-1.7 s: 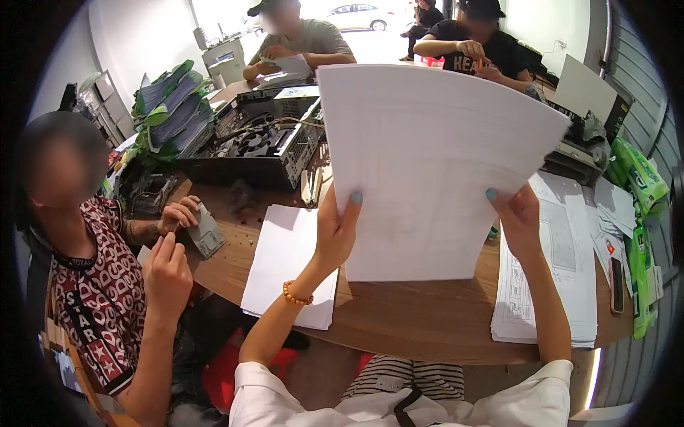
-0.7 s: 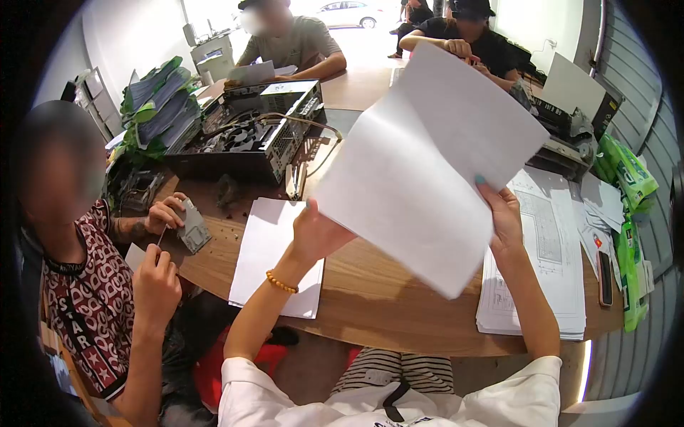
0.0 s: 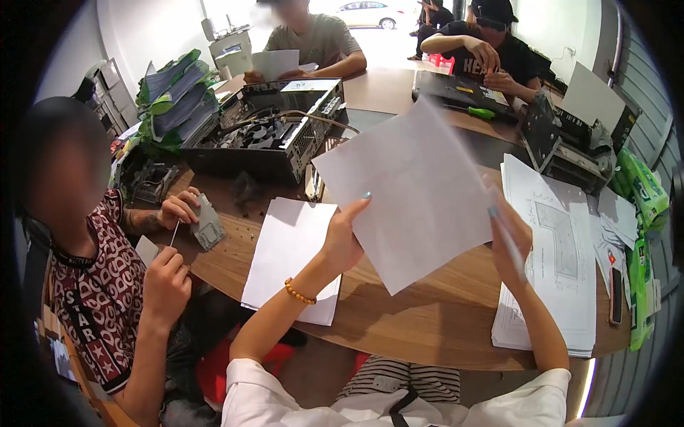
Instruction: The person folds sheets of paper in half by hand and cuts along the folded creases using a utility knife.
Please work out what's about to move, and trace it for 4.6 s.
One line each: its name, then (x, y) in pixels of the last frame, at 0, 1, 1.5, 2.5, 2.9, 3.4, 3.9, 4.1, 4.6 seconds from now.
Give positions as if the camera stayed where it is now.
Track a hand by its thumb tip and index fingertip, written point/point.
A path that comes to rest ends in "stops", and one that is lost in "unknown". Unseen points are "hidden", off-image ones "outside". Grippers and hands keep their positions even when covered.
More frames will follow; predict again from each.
folded white paper sheets: (411, 192) (393, 211) (389, 195) (424, 216) (422, 209) (422, 214) (426, 210) (425, 216) (417, 249)
left hand: (367, 192)/(375, 186) (377, 198)/(388, 191) (362, 186)/(374, 180) (402, 231)/(403, 211) (403, 233)/(405, 217) (408, 242)/(413, 225) (403, 238)/(408, 224) (401, 245)/(406, 232) (402, 257)/(399, 252)
right hand: (488, 212)/(494, 197) (437, 253)/(419, 243) (430, 287)/(436, 201) (452, 237)/(447, 222) (446, 236)/(440, 226) (450, 231)/(445, 222) (453, 237)/(448, 222) (447, 242)/(443, 229) (457, 235)/(453, 231)

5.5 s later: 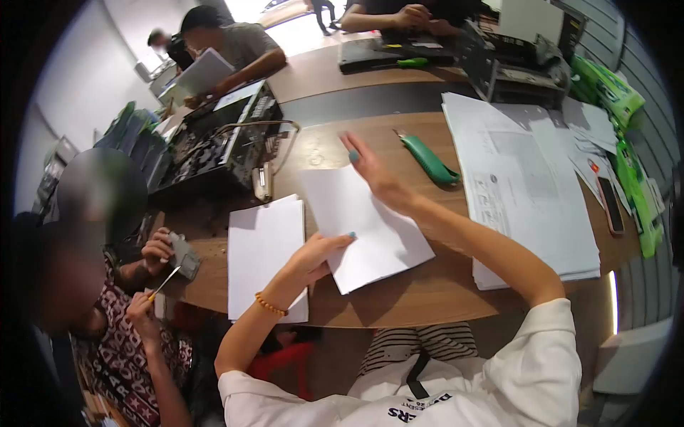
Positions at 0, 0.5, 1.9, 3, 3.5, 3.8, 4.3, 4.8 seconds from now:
folded white paper sheets: (363, 227) (363, 218) (353, 213) (363, 215) stops
green utility knife: (427, 159) (427, 159) (427, 159) (476, 255) (461, 247) (462, 244) (452, 232) (452, 222)
right hand: (352, 157)/(347, 136) (342, 137)/(343, 115) (377, 193)/(377, 167) (493, 271)/(494, 246) (478, 265)/(478, 240) (484, 264)/(483, 238) (481, 251)/(475, 225) (483, 235)/(473, 211)

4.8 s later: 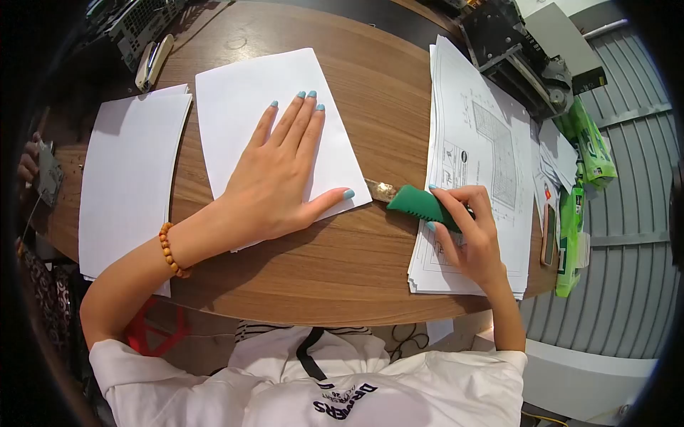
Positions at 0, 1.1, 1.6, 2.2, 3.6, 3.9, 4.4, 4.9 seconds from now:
green utility knife: (418, 203) (408, 182) (413, 179) (411, 176) (399, 145) (398, 132) (388, 117) (391, 110)
right hand: (437, 223)/(440, 192) (427, 202)/(431, 169) (431, 197)/(430, 164) (435, 196)/(432, 163) (427, 161)/(423, 129) (421, 150)/(419, 120) (411, 133)/(407, 103) (415, 125)/(409, 98)

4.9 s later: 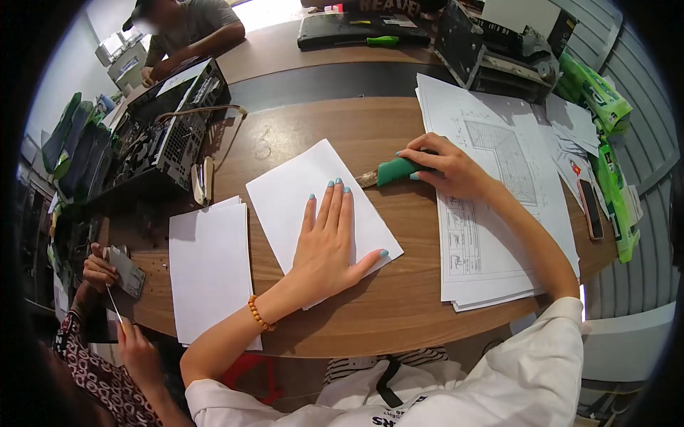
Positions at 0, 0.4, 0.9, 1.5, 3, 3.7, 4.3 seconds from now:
green utility knife: (395, 170) (408, 151) (430, 152) (474, 205) (397, 173) (399, 166) (397, 162)
right hand: (419, 174)/(404, 155) (430, 161)/(416, 142) (452, 168)/(447, 144) (496, 221)/(492, 196) (416, 183)/(412, 163) (421, 172)/(414, 155) (416, 171)/(412, 151)

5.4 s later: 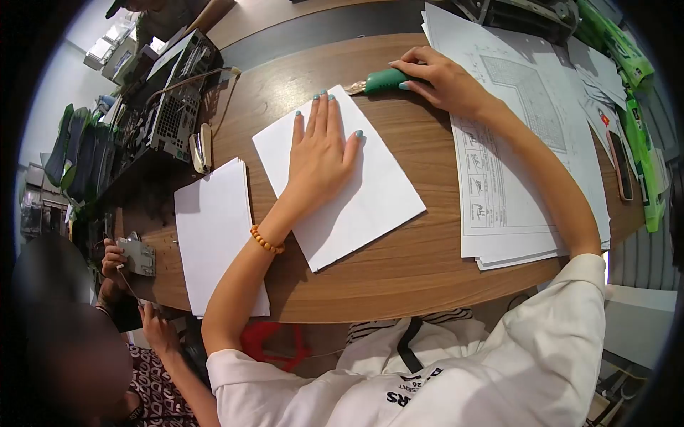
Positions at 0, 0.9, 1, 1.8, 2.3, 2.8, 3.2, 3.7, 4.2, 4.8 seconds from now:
folded white paper sheets: (337, 177) (337, 177) (336, 172) (162, 249) (191, 273) (193, 270) (203, 269) (197, 266) stops
green utility knife: (385, 81) (384, 63) stops
large sheet with technical drawing: (518, 137) (518, 137) (518, 137) (518, 137) (518, 137) (518, 137) (518, 137) (518, 137) (518, 137) (535, 157)
right hand: (407, 83)/(395, 67) (370, 138)/(379, 143) (373, 147)/(384, 148) (121, 164)/(168, 176) (254, 205)/(262, 203) (253, 273)/(215, 268) (260, 270)/(229, 273) (303, 306)/(263, 277) (497, 307)/(517, 253) (580, 270)/(582, 257)

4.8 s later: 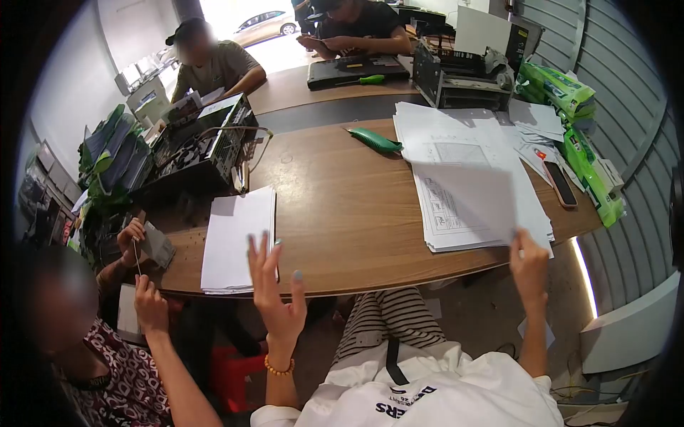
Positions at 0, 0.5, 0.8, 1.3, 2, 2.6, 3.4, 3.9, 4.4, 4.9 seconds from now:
large sheet with technical drawing: (465, 181) (455, 206) (309, 256) (303, 215) (332, 167) (367, 139) (340, 202) (334, 165) (332, 154) (335, 158)
left hand: (293, 270)/(279, 244) (262, 154)/(334, 171) (230, 164)/(307, 162) (261, 179)/(264, 144) (234, 105)/(287, 106) (263, 156)/(252, 186) (283, 168)/(273, 155) (253, 105)/(255, 96) (277, 95)/(277, 90) (272, 92)/(279, 92)
right hand: (516, 243)/(514, 234) (405, 300)/(390, 290) (349, 288)/(332, 287) (272, 179)/(266, 175) (335, 101)/(337, 97) (385, 77)/(382, 73) (331, 175)/(329, 170) (330, 114)/(330, 108) (336, 88)/(339, 69) (345, 92)/(341, 86)

